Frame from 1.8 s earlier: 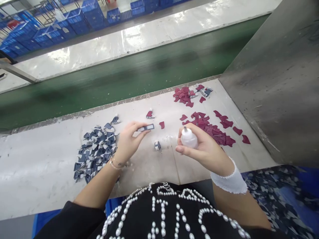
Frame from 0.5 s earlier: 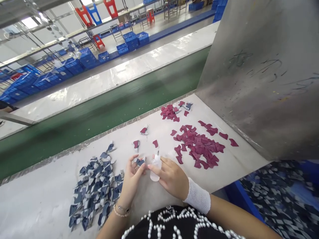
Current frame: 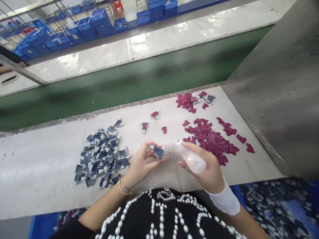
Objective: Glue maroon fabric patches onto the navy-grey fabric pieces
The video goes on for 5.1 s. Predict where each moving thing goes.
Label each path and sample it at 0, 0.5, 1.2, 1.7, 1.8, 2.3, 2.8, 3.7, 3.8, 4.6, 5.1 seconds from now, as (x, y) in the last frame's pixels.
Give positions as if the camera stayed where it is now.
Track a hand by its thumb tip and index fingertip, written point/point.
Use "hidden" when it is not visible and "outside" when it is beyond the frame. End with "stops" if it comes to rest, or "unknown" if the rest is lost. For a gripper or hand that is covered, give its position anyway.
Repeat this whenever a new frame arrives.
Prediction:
translucent glue bottle: (192, 159) (200, 180) (194, 177) (187, 151) (187, 150) (191, 164) (190, 176) (203, 183) (201, 180) (207, 172) (204, 178)
navy-grey fabric piece: (159, 152) (165, 164) (165, 163) (164, 154) (164, 154) (164, 158) (164, 159) (166, 159) (167, 160) (166, 158) (166, 158)
left hand: (163, 160)/(157, 146) (172, 174)/(166, 157) (173, 174)/(167, 157) (170, 162)/(164, 147) (171, 161)/(164, 147) (172, 168)/(166, 151) (172, 170)/(167, 152) (172, 170)/(167, 149) (173, 172)/(169, 149) (173, 169)/(167, 148) (172, 168)/(167, 148)
right hand: (178, 160)/(179, 145) (178, 177)/(183, 164) (170, 172)/(180, 170) (169, 153)/(183, 154) (168, 152)/(182, 152) (171, 164)/(180, 157) (170, 169)/(175, 163) (180, 176)/(185, 168) (180, 176)/(185, 167) (184, 170)/(192, 165) (182, 177)/(191, 172)

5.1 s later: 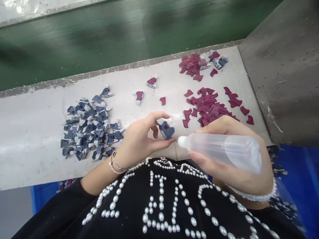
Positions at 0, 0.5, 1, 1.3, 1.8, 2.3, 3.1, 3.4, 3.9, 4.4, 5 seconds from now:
translucent glue bottle: (222, 150) (230, 143) (213, 154) (220, 151) (219, 150) (231, 146) (161, 136) stops
navy-grey fabric piece: (166, 129) (167, 132) (160, 122) (160, 121) (163, 124) (158, 122) (145, 121) (148, 116) (154, 118) (155, 116) (157, 112)
maroon fabric patch: hidden hidden hidden hidden hidden hidden hidden (185, 120) (185, 119) (186, 123) (174, 119)
left hand: (173, 140)/(168, 119) (174, 143)/(169, 123) (167, 131)/(162, 114) (166, 129)/(162, 111) (168, 132)/(166, 115) (164, 133)/(159, 115) (156, 130)/(143, 115) (156, 121)/(148, 114) (160, 123)/(153, 117) (161, 120)/(155, 114) (163, 117)/(156, 111)
right hand: (189, 150)/(203, 144) (195, 143)/(208, 136) (187, 151)/(196, 137) (191, 147)/(204, 134) (192, 148)/(204, 139) (196, 144)/(205, 125) (176, 130)/(170, 120) (187, 122)/(183, 120) (186, 122)/(183, 122) (185, 122)/(187, 126) (178, 118)/(176, 118)

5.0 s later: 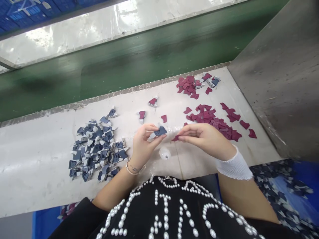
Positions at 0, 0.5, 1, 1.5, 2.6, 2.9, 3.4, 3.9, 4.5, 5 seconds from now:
navy-grey fabric piece: (159, 131) (160, 129) (161, 130) (158, 134) (164, 150) (166, 152) (162, 146) (157, 141) (151, 119) (151, 119)
navy-grey fabric piece: (112, 113) (112, 113) (112, 113) (112, 113) (112, 113) (112, 113) (112, 113) (112, 113) (118, 115) (123, 116)
maroon fabric patch: (176, 138) (162, 130) (162, 131) (159, 134) (165, 155) (166, 157) (163, 151) (156, 132) (151, 118) (151, 118)
left hand: (165, 136)/(158, 131) (164, 136)/(160, 130) (164, 136)/(162, 129) (161, 140)/(158, 133) (168, 162)/(163, 152) (169, 165)/(165, 156) (167, 155)/(165, 147) (162, 146)/(157, 144) (115, 116)/(117, 113) (126, 122)/(126, 118)
right hand: (179, 138)/(177, 137) (165, 128)/(170, 129) (164, 129)/(169, 130) (163, 134)/(163, 131) (171, 149)/(171, 157) (172, 152)/(181, 161) (169, 153)/(157, 145) (159, 140)/(160, 147) (167, 117)/(159, 117) (179, 146)/(171, 137)

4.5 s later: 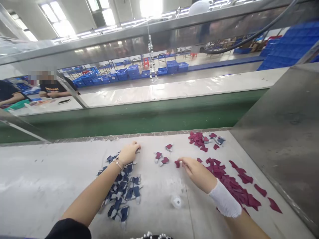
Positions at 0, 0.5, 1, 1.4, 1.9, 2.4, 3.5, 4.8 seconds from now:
translucent glue bottle: (176, 201) (176, 201) (191, 182) (204, 180) (203, 171) (198, 179) (195, 178) (202, 181)
navy-grey fabric piece: (142, 151) (146, 153) (163, 172) (171, 173) (175, 175) stops
left hand: (139, 151)/(140, 149) (147, 158)/(147, 155) (164, 175)/(163, 171) (167, 170)/(168, 163) (181, 187)/(174, 171) (183, 190)/(177, 173) (182, 190)/(177, 171) (182, 187)/(176, 170)
right hand: (180, 162)/(174, 160) (191, 195)/(183, 183) (191, 187)/(185, 173) (201, 190)/(192, 170) (200, 181)/(194, 170) (184, 184)/(191, 178) (182, 182)/(187, 176) (188, 187)/(195, 182)

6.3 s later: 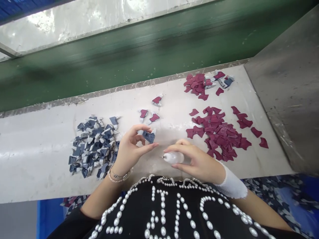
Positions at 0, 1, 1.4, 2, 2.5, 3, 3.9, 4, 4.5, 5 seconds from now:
navy-grey fabric piece: (149, 137) (161, 138) (168, 137) (168, 136) (167, 140) (169, 145) (166, 149) (168, 151) (167, 152) (162, 151)
maroon fabric patch: (190, 133) (193, 137) (181, 143) (169, 138) (168, 143) (170, 148) (167, 151) (168, 154) hidden hidden
left hand: (158, 144)/(149, 130) (165, 142)/(159, 136) (170, 143)/(164, 136) (171, 143)/(167, 135) (168, 148)/(165, 141) (170, 153)/(167, 146) (171, 155)/(167, 152) (172, 157)/(168, 153) (172, 157)/(173, 148) (171, 155)/(169, 149)
right hand: (174, 164)/(165, 151) (192, 133)/(192, 136) (184, 143)/(185, 141) (172, 137)/(177, 136) (171, 137)/(167, 135) (174, 141)/(171, 146) (175, 150)/(165, 150) (176, 151)/(165, 150) (174, 154)/(168, 158) (174, 153)/(163, 154)

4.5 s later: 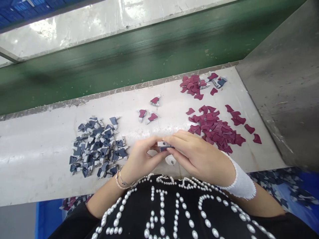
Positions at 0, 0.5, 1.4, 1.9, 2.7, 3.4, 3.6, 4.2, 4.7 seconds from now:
translucent glue bottle: (170, 159) (170, 159) (170, 159) (180, 156) (206, 145) (195, 164) stops
navy-grey fabric piece: (164, 145) (160, 145) (151, 134) stops
navy-grey fabric piece: (114, 121) (114, 121) (114, 121) (124, 116) (153, 139) (165, 150) stops
left hand: (169, 152)/(170, 144) (169, 150)/(167, 145) (115, 123)/(112, 121) (123, 119)/(121, 121) (160, 139)/(158, 134) (172, 161)/(167, 146) stops
right hand: (171, 148)/(166, 152) (172, 148)/(161, 149) (168, 130)/(161, 122) unknown

